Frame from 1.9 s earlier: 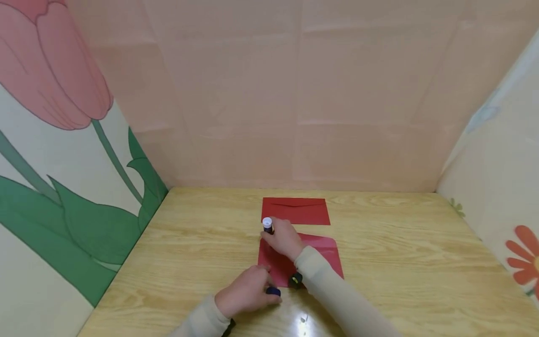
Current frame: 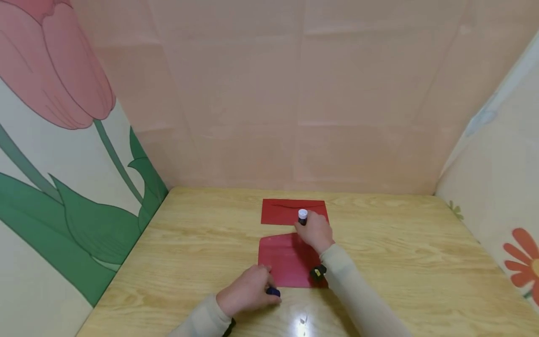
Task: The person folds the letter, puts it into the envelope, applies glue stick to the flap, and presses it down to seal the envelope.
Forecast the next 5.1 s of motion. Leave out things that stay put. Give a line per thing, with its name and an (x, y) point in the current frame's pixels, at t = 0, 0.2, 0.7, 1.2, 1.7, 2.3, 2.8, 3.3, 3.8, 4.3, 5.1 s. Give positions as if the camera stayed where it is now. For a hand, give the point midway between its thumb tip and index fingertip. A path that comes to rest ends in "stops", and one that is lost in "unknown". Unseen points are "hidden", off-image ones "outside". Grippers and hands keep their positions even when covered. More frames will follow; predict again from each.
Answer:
glue stick: (302, 219) (295, 221) (304, 222) (303, 226) (319, 220) (325, 225) (318, 219) (322, 227) (312, 219) (325, 220) (324, 225)
blue glue stick cap: (274, 292) (273, 292) (273, 292) (273, 291) (273, 292) (273, 291) (272, 290) (273, 290) (272, 291) (273, 291) (277, 273)
left hand: (289, 300) (289, 300) (288, 299) (289, 299) (288, 298) (288, 300) (288, 297) (288, 298) (288, 297) (288, 298) (295, 278)
right hand: (307, 224) (301, 224) (311, 227) (312, 229) (326, 227) (333, 231) (322, 222) (328, 230) (316, 222) (328, 225) (328, 226)

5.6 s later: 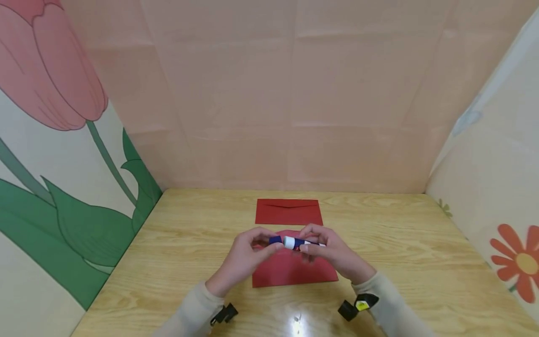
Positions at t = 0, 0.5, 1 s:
glue stick: (303, 244) (302, 251) (302, 256)
blue glue stick cap: (275, 241) (279, 247) (282, 253)
left hand: (291, 242) (295, 250) (298, 256)
right hand: (311, 243) (308, 252) (306, 257)

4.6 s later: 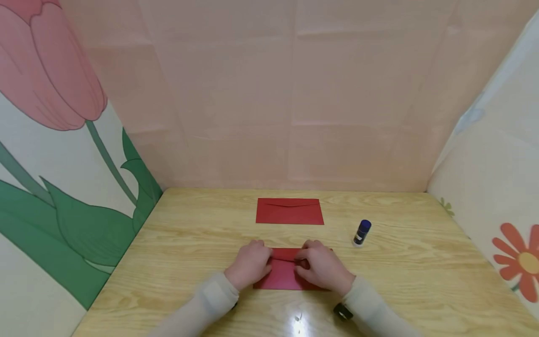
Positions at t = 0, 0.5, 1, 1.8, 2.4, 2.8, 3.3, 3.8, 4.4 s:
left hand: (279, 266) (289, 272) (304, 274) (291, 273) (293, 275) (287, 273) (284, 272) (292, 273) (281, 269)
right hand: (305, 265) (311, 269) (306, 270) (328, 276) (315, 273) (318, 270) (324, 259) (318, 261) (328, 257)

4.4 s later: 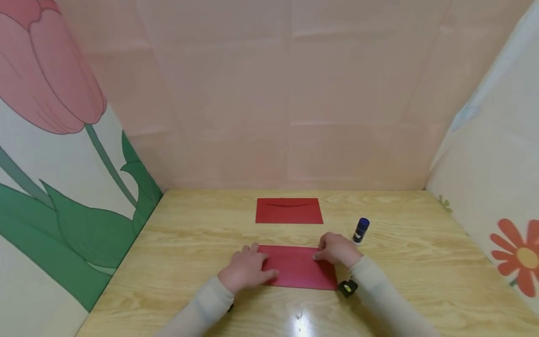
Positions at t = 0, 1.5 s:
pinkish-red envelope: (295, 267) (293, 256)
left hand: (281, 268) (279, 283)

